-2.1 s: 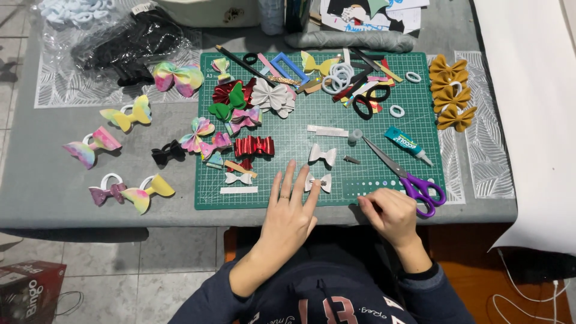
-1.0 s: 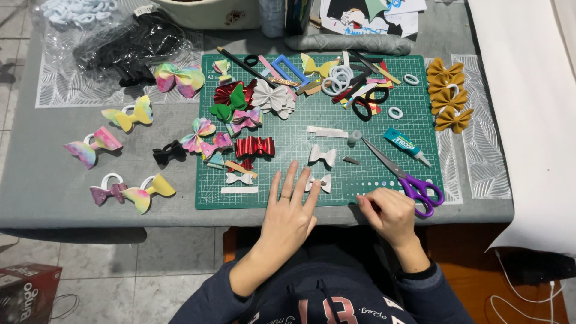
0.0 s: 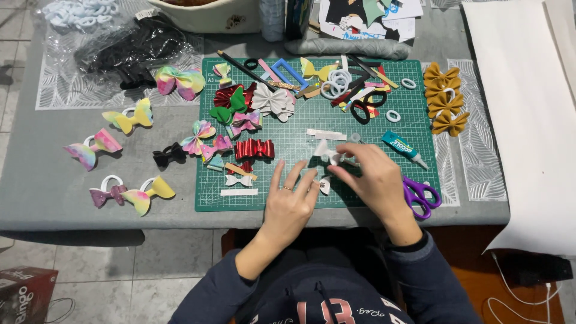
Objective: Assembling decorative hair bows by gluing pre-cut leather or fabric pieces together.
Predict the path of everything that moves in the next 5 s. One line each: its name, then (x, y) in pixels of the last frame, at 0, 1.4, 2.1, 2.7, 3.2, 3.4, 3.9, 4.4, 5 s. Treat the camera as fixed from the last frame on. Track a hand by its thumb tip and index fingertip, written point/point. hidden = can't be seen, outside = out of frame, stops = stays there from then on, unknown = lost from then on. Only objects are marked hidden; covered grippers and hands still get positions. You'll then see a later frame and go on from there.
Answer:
white bow with metal clip: (321, 185) (306, 156) stops
white bow: (327, 153) (331, 186) (324, 191) stops
small metal hair clip: hidden (321, 190) (328, 199) (344, 207) (360, 208) (359, 207) (360, 207) (345, 199) (346, 201)
teal glue tube: (403, 148) (403, 148) (397, 143) (392, 163) (368, 180) (367, 182) (368, 182) (392, 167) (396, 200)
left hand: (313, 190)/(313, 183) (326, 199)/(324, 182) (322, 204)/(322, 196) (337, 213)/(337, 202) (351, 214)/(351, 202) (348, 213)/(349, 201) (348, 213)/(349, 202) (339, 205)/(336, 195) (342, 208)/(337, 196)
right hand: (333, 167)/(342, 149) (341, 190)/(349, 182) (391, 150)/(400, 136) (408, 151)/(406, 148) (388, 170)/(384, 169) (383, 175)/(378, 169) (373, 179)/(365, 176) (401, 168)/(393, 160) (398, 202)/(393, 195)

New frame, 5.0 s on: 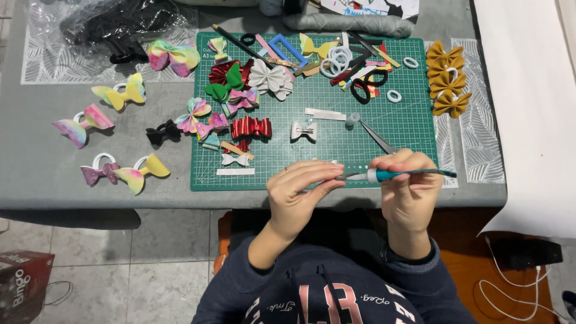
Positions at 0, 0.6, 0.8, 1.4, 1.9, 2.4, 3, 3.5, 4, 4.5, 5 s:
small metal hair clip: (346, 177) (346, 180) (346, 180) (347, 181) (347, 181) (347, 181) (347, 183) (345, 184) (346, 183) (329, 188) (333, 190)
teal glue tube: (398, 176) (394, 178) (394, 178) (394, 179) (394, 180) (395, 179) (398, 179) (401, 179) (418, 167) (399, 135) (403, 134)
left hand: (342, 183)/(338, 171) (343, 185)/(338, 174) (344, 184)/(339, 175) (344, 184)/(339, 175) (344, 184)/(340, 175) (344, 185)/(340, 175) (343, 185)/(340, 176) (341, 188)/(338, 179) (340, 188)/(335, 178) (322, 193)/(316, 185) (325, 196)/(320, 192)
right hand: (400, 177)/(395, 170) (394, 181)/(391, 172) (394, 181)/(391, 173) (395, 181)/(391, 173) (394, 181)/(391, 173) (395, 181)/(392, 171) (398, 181)/(395, 172) (403, 180)/(399, 173) (419, 168)/(413, 166) (402, 137)/(410, 127) (332, 198)/(336, 187)

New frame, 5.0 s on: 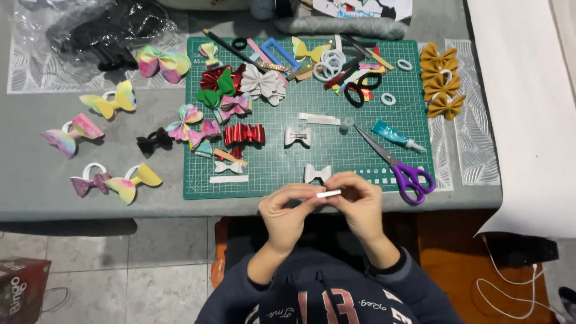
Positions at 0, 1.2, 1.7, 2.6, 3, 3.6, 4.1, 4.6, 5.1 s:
small metal hair clip: (328, 193) (342, 176) (321, 174) stops
left hand: (321, 199)/(316, 196) (312, 192)/(302, 171) (315, 187)/(309, 163) (315, 188)/(313, 171) (320, 199)/(316, 171) (320, 200)/(315, 173) (329, 212)/(317, 173) (327, 204)/(318, 174) (324, 203)/(318, 174)
right hand: (328, 201)/(332, 190) (345, 180)/(346, 169) (329, 180)/(330, 169) (331, 184)/(326, 174) (328, 178)/(333, 171) stops

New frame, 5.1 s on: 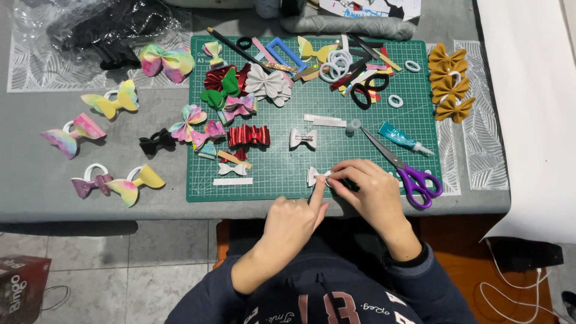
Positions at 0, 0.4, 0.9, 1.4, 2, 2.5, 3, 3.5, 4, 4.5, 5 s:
left hand: (325, 207)/(320, 177) (322, 206)/(319, 177) (316, 204)/(319, 176) (315, 206)/(318, 175) stops
right hand: (332, 182)/(337, 177) (331, 182)/(337, 177) (332, 182)/(337, 177) (332, 182)/(337, 177) (332, 182)/(338, 177) (332, 182)/(337, 178) (332, 183)/(337, 178) (334, 184)/(337, 177) (342, 197)/(340, 181) (337, 202)/(336, 182) (340, 203)/(336, 183)

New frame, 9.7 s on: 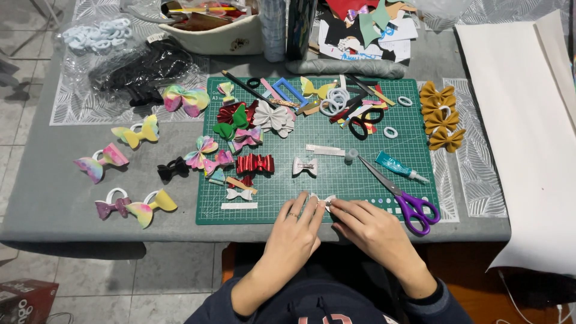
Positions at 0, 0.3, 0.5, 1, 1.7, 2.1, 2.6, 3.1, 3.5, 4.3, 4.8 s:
right hand: (336, 227)/(333, 208) (336, 227)/(332, 207) (336, 227)/(332, 207) (336, 226)/(333, 207) (336, 225)/(333, 207) (340, 212)/(340, 197) (332, 207)/(335, 200) stops

